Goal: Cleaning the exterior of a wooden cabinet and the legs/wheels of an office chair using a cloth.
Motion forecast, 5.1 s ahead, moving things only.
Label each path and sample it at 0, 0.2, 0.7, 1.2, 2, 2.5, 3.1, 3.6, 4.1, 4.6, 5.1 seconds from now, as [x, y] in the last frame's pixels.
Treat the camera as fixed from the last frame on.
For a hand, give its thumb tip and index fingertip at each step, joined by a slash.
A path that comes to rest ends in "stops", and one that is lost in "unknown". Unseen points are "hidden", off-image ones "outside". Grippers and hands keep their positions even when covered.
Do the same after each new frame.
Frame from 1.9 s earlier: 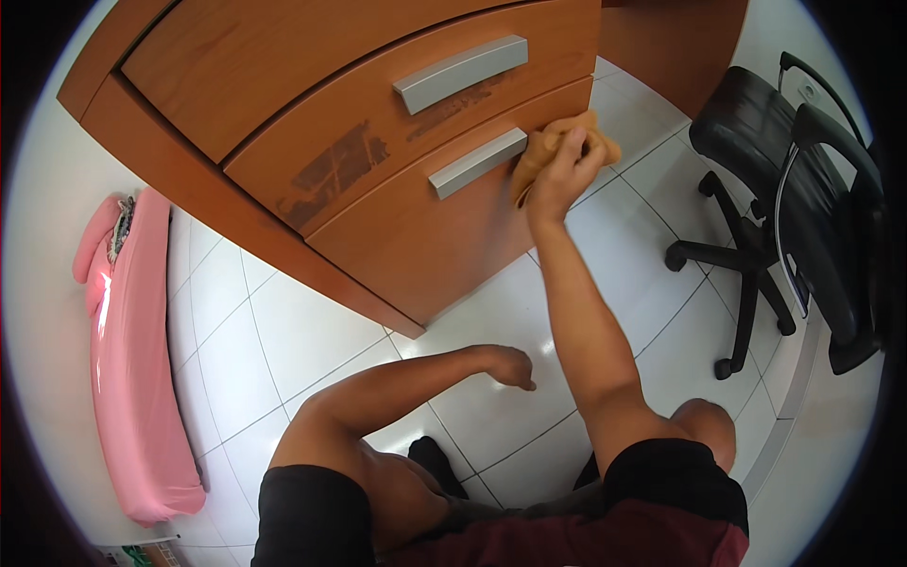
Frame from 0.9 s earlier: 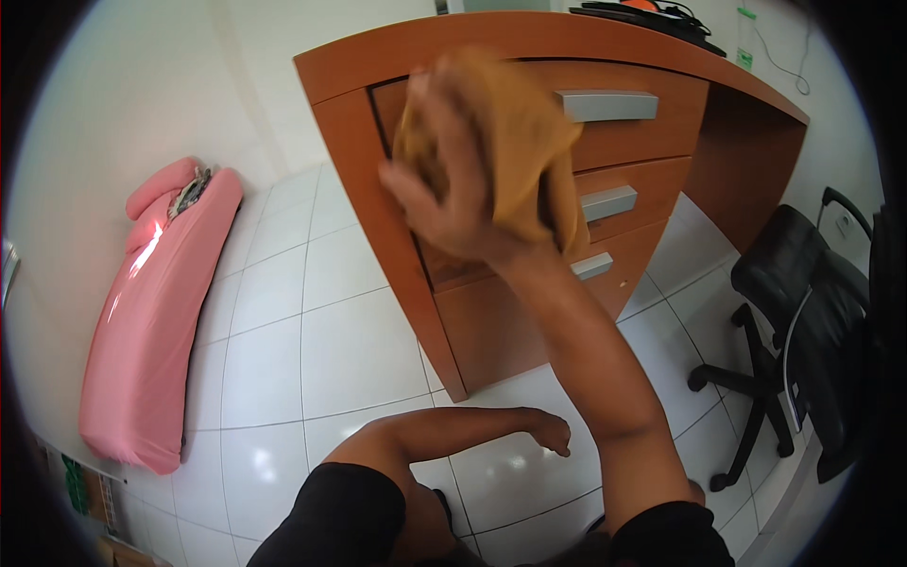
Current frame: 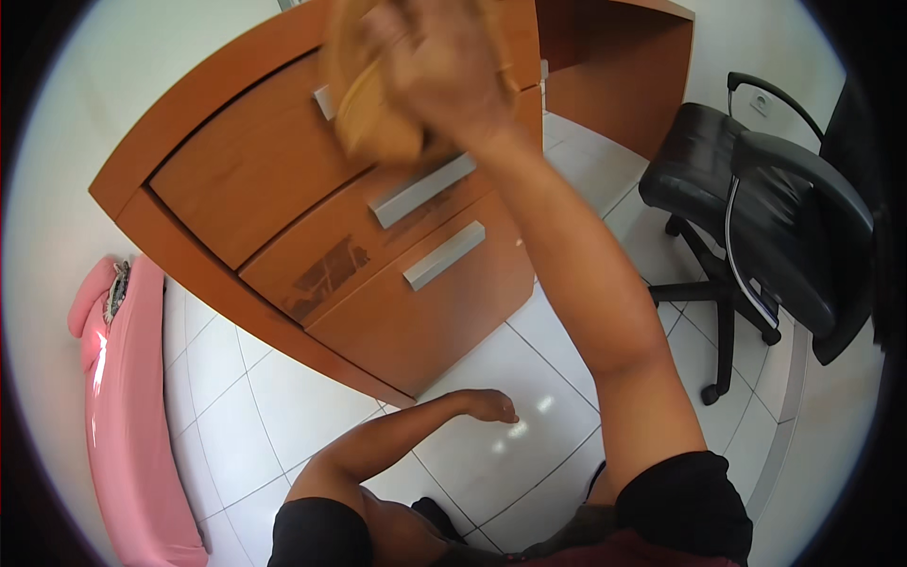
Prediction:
orange cleaning cloth: [397, 82] [527, 99] [572, 136] [530, 85] [551, 168] [535, 226] [544, 251] [462, 326] [472, 294] [527, 227] [528, 265]
left hand: [516, 421]/[508, 419] [522, 425]/[514, 422] [516, 428]/[508, 425] [506, 438]/[501, 435] [503, 449]/[500, 434] [524, 440]/[526, 426] [530, 437]/[534, 428] [501, 454]/[508, 443] [500, 459]/[499, 446] [497, 458]/[496, 448] [512, 444]/[510, 434]
right hand: [391, 3]/outside [536, 58]/[573, 45] [540, 79]/[578, 48] [523, 63]/[555, 38] [538, 139]/[569, 121] [505, 217]/[529, 195] [535, 239]/[529, 231] [421, 337]/[449, 315] [463, 286]/[488, 268] [525, 209]/[523, 205] [514, 258]/[532, 253]

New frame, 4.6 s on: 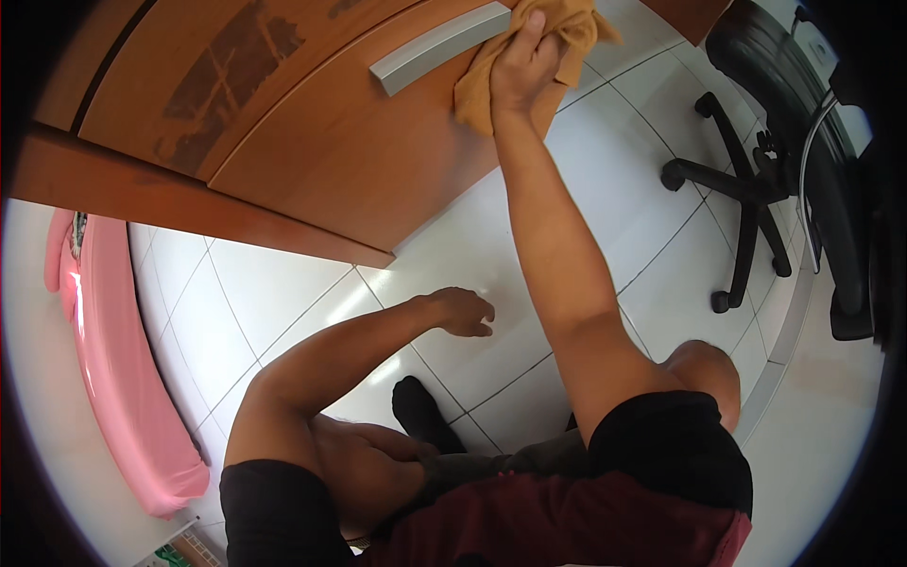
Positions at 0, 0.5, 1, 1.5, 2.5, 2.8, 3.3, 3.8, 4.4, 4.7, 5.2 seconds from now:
orange cleaning cloth: [536, 43] [533, 93] [505, 113] [551, 56] [354, 110] [210, 160] [226, 180] [207, 182] [451, 245] [466, 190] [356, 240]
left hand: [487, 333]/[485, 319] [504, 317]/[502, 302] [501, 321]/[499, 303] [498, 320]/[492, 305] [503, 318]/[497, 302] [493, 324]/[492, 303] [490, 302]/[499, 279] [468, 295]/[456, 282] [455, 261]/[451, 250] [427, 306]/[406, 305] [417, 347]/[414, 351]
right hand: [535, 18]/[529, 17] [514, 82]/[538, 80] [563, 58]/[552, 52] [517, 44]/[523, 45] [335, 112]/[332, 72] [181, 167]/[157, 107] [212, 222]/[194, 161] [198, 213]/[141, 159] [457, 220]/[446, 224] [488, 158]/[467, 142] [312, 255]/[314, 232]

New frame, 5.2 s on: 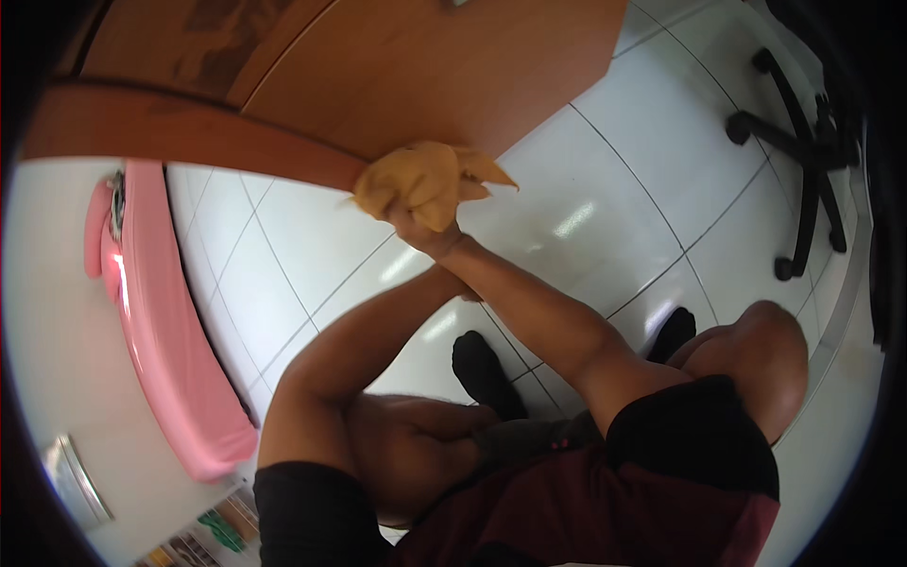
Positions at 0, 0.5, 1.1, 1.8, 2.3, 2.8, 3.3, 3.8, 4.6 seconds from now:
orange cleaning cloth: [425, 179] [579, 103] [542, 91] [619, 86] [467, 196] [508, 170] [532, 154] [617, 51] [432, 69]
left hand: [482, 299]/[477, 303] [512, 250]/[503, 237] [519, 277]/[512, 263] [511, 278]/[502, 264] [475, 302]/[468, 282] [489, 194]/[489, 185] [504, 151]/[506, 142] [515, 241]/[500, 230] [508, 261]/[499, 251]
right hand: [376, 195]/[378, 171] [596, 82]/[581, 88] [514, 83]/[523, 68] [609, 69]/[604, 73] [461, 185]/[452, 180] [515, 144]/[499, 147] [541, 146]/[542, 144] [609, 50]/[606, 44] [393, 149]/[397, 98]

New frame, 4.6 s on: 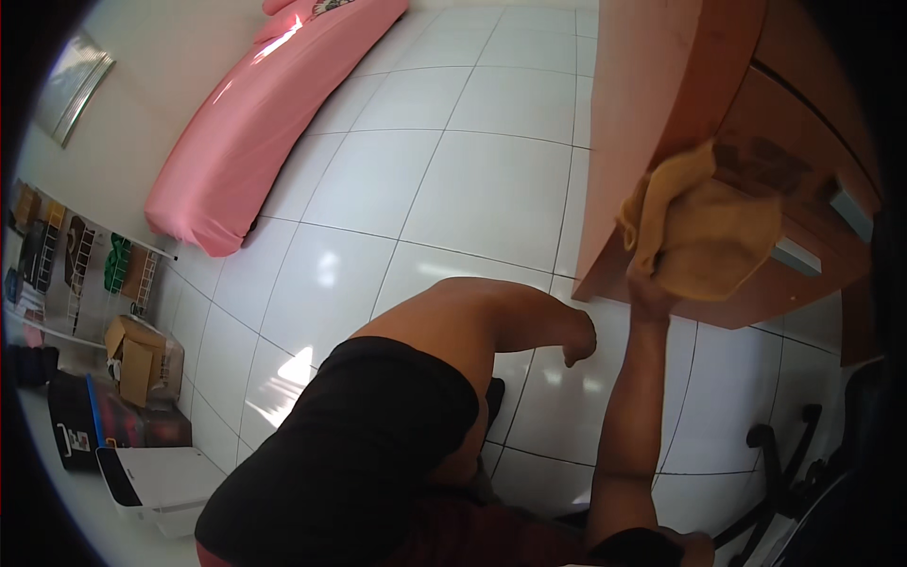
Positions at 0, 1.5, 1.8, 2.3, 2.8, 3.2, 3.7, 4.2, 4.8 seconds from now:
orange cleaning cloth: [700, 230] [602, 360] [599, 366] [621, 349] [567, 367] [670, 450] [708, 442] [739, 474] [767, 485]
left hand: [563, 362]/[562, 350] [561, 378]/[564, 364] [528, 387]/[527, 374] [387, 375]/[378, 366] [527, 331]/[520, 315] [607, 380]/[608, 361] [714, 452]/[710, 436] [738, 482]/[742, 471] [764, 492]/[770, 477]
right hand: [630, 235]/[669, 217] [604, 334]/[610, 336] [602, 338]/[606, 344] [608, 323]/[610, 329] [571, 374]/[570, 369] [669, 460]/[667, 450] [685, 484]/[694, 456] outside outside

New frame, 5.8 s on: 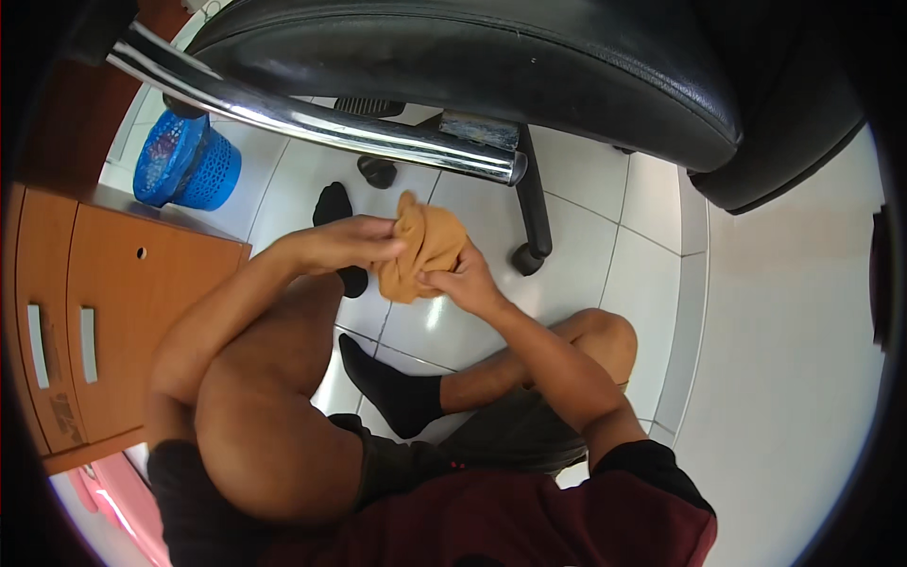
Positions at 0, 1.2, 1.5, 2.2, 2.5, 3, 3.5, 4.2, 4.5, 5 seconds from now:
orange cleaning cloth: [422, 249] [514, 203] [546, 227] [769, 113] [704, 144] [577, 124] [520, 71] [584, 162] [556, 123] [522, 79]
black office chair: [510, 71] [510, 71] [510, 71] [514, 8] [574, 18] [525, 2] [538, 6] outside stops
left hand: [397, 235]/[411, 240] [247, 156]/[269, 142] [127, 78]/[99, 63] outside outside [322, 81]/[275, 39] [345, 102]/[300, 53] [337, 208]/[343, 166] [306, 275]/[322, 257] [308, 288]/[324, 275]
right hand: [418, 273]/[425, 222] [521, 236]/[512, 209] [555, 244]/[556, 218] [751, 101]/[796, 108] [699, 142]/[706, 138] [580, 131]/[591, 105] [531, 72]/[536, 64] [603, 148]/[601, 138] [571, 118]/[554, 114] [490, 86]/[499, 72]

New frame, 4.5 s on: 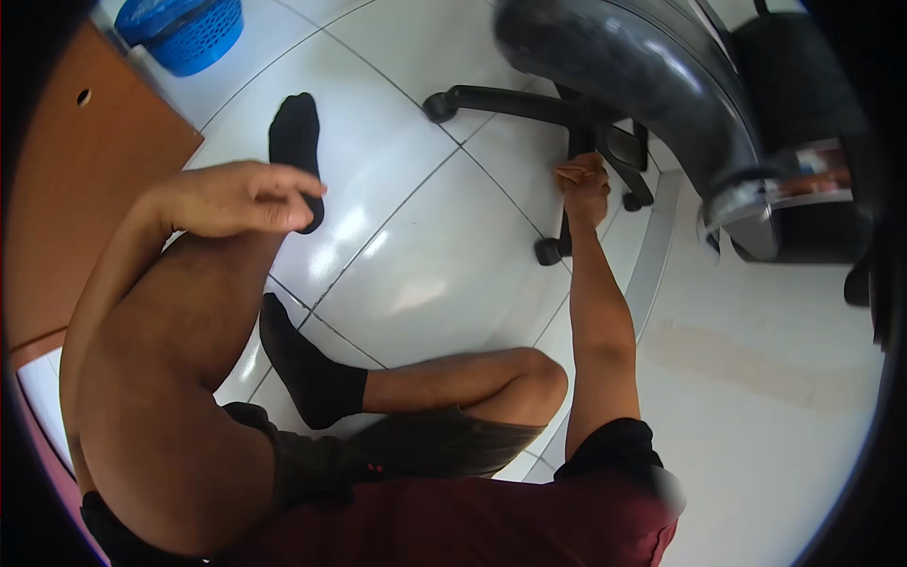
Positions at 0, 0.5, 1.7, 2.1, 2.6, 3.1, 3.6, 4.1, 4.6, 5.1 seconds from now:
orange cleaning cloth: [578, 172] [579, 119] [575, 104] [576, 87] [640, 131] [424, 100] [571, 118] [618, 136] [607, 147] [594, 135]
left hand: [306, 213]/[320, 192] [299, 229]/[311, 214] [320, 124]/[322, 108] [315, 116]/[304, 120] [316, 106]/[306, 114] [317, 99]/[308, 108] [314, 100]/[308, 111] [317, 96]/[311, 108] [322, 95]/[315, 105] [324, 97]/[317, 105]
right hand: [594, 176]/[582, 163] [548, 105]/[562, 98] [568, 98]/[587, 99] [554, 90]/[562, 73] [600, 136]/[615, 131] [439, 118]/[437, 98] [576, 134]/[585, 128] [648, 136]/[657, 143] [649, 154]/[667, 146] [623, 137]/[660, 133]

